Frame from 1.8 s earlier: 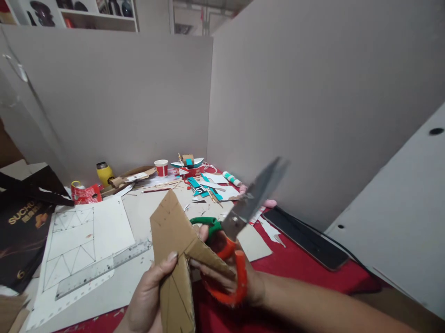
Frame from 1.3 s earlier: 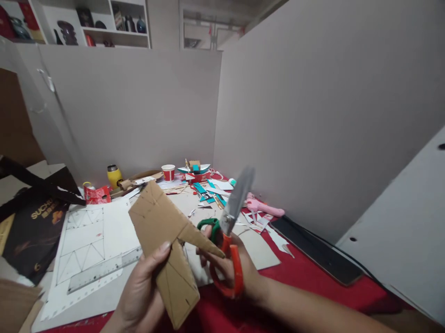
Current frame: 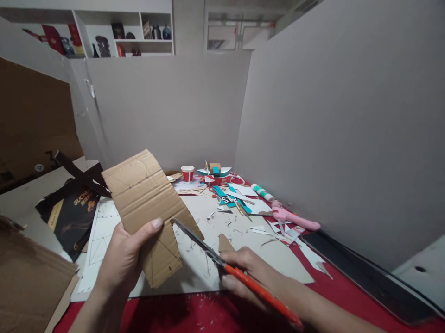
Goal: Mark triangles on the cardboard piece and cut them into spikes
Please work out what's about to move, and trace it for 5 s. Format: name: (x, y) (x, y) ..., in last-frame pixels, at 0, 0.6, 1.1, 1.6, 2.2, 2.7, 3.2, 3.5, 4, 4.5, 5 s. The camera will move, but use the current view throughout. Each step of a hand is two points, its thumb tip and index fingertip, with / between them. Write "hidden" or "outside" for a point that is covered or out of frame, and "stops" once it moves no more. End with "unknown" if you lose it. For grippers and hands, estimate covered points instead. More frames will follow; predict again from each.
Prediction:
marked brown cardboard piece: (148, 208) (149, 209) (149, 209) (150, 210) (146, 205) (118, 194) (153, 207) (158, 210) (168, 217) (182, 231) (184, 237)
scissors with orange and green handles: (222, 265) (223, 263) (223, 263) (225, 265) (226, 270) (227, 258) (209, 238) (251, 247) stops
left hand: (164, 216)/(151, 195) (164, 215)/(150, 195) (165, 214)/(151, 195) (165, 216)/(152, 196) (160, 222)/(154, 201) (141, 206)/(131, 191) (162, 217)/(159, 203) (169, 222)/(167, 208) (176, 225)/(175, 220) (181, 237)/(187, 234) (184, 242)/(190, 239)
right hand: (219, 281)/(234, 289) (219, 285)/(231, 286) (218, 282)/(228, 284) (222, 281)/(237, 289) (226, 289)/(243, 294) (226, 278)/(238, 278) (216, 239)/(220, 239) (190, 246)/(187, 234) (185, 238)/(185, 234) (196, 252)/(196, 249) (205, 252)/(202, 255)

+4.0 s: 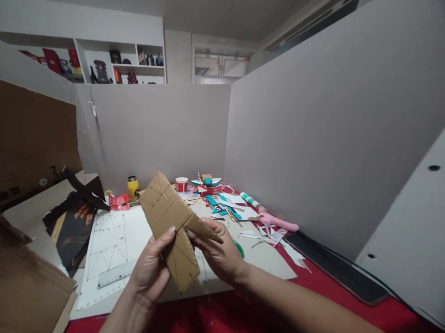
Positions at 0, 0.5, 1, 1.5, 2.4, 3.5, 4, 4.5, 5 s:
marked brown cardboard piece: (170, 222) (183, 233) (186, 239) (182, 232) (186, 225) (183, 227) (148, 210) (161, 211) (175, 210)
left hand: (178, 229)/(177, 225) (182, 241)/(187, 237) (184, 246)/(190, 241) (182, 244)/(186, 237) (182, 238)/(188, 227) (179, 238)/(184, 225) (149, 220)/(149, 214) (172, 221)/(163, 207) (185, 224)/(177, 211)
right hand: (187, 239)/(186, 236) (198, 248)/(197, 246) (204, 248)/(202, 250) (205, 248)/(200, 245) (201, 237)/(202, 237) (199, 245)/(207, 252) (191, 230)/(193, 238) (199, 211)/(201, 223) (199, 228)/(203, 232)

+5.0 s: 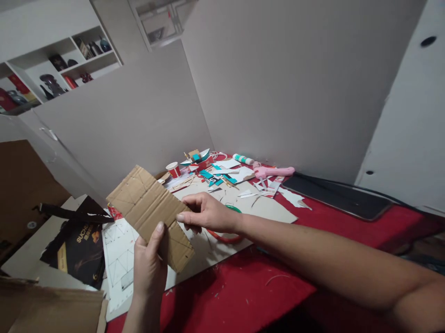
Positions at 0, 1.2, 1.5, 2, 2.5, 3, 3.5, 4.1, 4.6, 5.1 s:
marked brown cardboard piece: (149, 212) (129, 198) (129, 200) (119, 202) (115, 201) (126, 197) (133, 196) (134, 196) (134, 194) (140, 197)
scissors with orange and green handles: (221, 231) (209, 225) (208, 224) (210, 214) (213, 224) (213, 235) (212, 236) (218, 236) stops
left hand: (163, 221)/(157, 209) (153, 226)/(151, 219) (152, 226)/(151, 218) (142, 224)/(144, 217) (143, 223)/(141, 217) (155, 225)/(154, 219) (161, 225)/(158, 217) (163, 225)/(159, 217) (163, 225)/(159, 218) (162, 222)/(165, 219)
right hand: (174, 222)/(184, 221) (223, 230)/(214, 224) (226, 233)/(216, 226) (212, 224)/(221, 221) (207, 240)/(211, 235) (207, 251)/(215, 248) (203, 252)/(216, 253) (213, 249)/(225, 250) (214, 251)/(228, 250) (212, 252)/(222, 251)

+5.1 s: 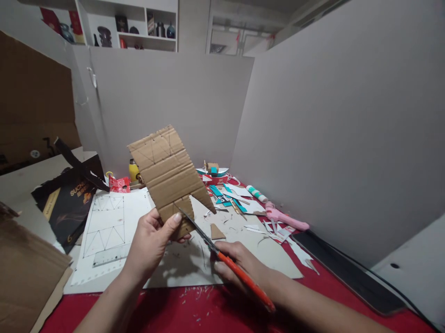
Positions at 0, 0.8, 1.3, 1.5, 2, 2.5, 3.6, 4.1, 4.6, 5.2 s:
marked brown cardboard piece: (167, 176) (175, 182) (177, 184) (178, 183) (179, 184) (180, 186) (159, 173) (136, 175) (137, 178) (140, 178)
left hand: (183, 213)/(181, 211) (189, 218)/(187, 218) (191, 220)/(190, 219) (189, 218)/(189, 217) (184, 214)/(187, 211) (185, 215)/(188, 210) (175, 213)/(181, 211) (167, 206)/(166, 206) (178, 210)/(176, 214) (180, 212)/(178, 215)
right hand: (213, 267)/(224, 271) (212, 265)/(225, 269) (212, 265)/(225, 272) (212, 265)/(226, 274) (212, 266)/(223, 274) (214, 267)/(225, 276) (223, 262)/(222, 266) (211, 270)/(214, 270) (209, 266)/(215, 272) (209, 265)/(219, 273)

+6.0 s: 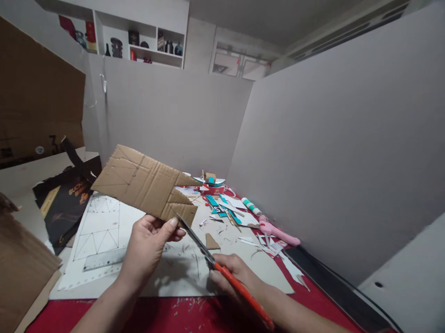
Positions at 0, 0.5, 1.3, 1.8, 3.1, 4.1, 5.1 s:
marked brown cardboard piece: (144, 185) (144, 184) (151, 191) (156, 193) (166, 198) (168, 200) (137, 185)
scissors with orange and green handles: (213, 264) (214, 265) (214, 266) (215, 264) (216, 265) (215, 265) (216, 242)
left hand: (182, 218)/(177, 219) (172, 210)/(175, 217) (175, 214)/(178, 216) (184, 221)/(186, 227) (183, 221)/(184, 218) (185, 222)/(187, 217) (153, 202)/(151, 195)
right hand: (208, 273)/(220, 283) (208, 275)/(223, 284) (211, 278)/(225, 286) (209, 275)/(219, 282) (210, 275)/(223, 285) (208, 273)/(218, 282) (217, 253)/(222, 248)

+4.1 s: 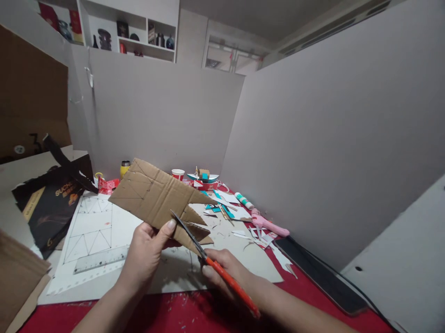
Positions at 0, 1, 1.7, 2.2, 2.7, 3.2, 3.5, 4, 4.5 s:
marked brown cardboard piece: (159, 199) (125, 185) (181, 210) (185, 213) (186, 216) (191, 221) (188, 221) (181, 219) (132, 186)
scissors with orange and green handles: (207, 260) (209, 237) (236, 241) stops
triangular cardboard offcut: hidden hidden (204, 245) (199, 246) (203, 251) (201, 247) (203, 250) (205, 257) (192, 270)
left hand: (176, 219)/(179, 215) (142, 201)/(141, 194) (189, 227)/(185, 216) (196, 231)/(182, 239) (195, 230)/(186, 213) (195, 240)/(190, 226) (192, 242)/(187, 226) (199, 235)/(184, 213) (137, 195)/(136, 191)
right hand: (200, 269)/(210, 277) (210, 248)/(215, 243) (211, 257)/(209, 269) (211, 260)/(211, 278) (219, 267)/(220, 277) (219, 269)/(212, 268) (223, 270)/(214, 270) (218, 264)/(205, 262) (206, 282)/(196, 279)

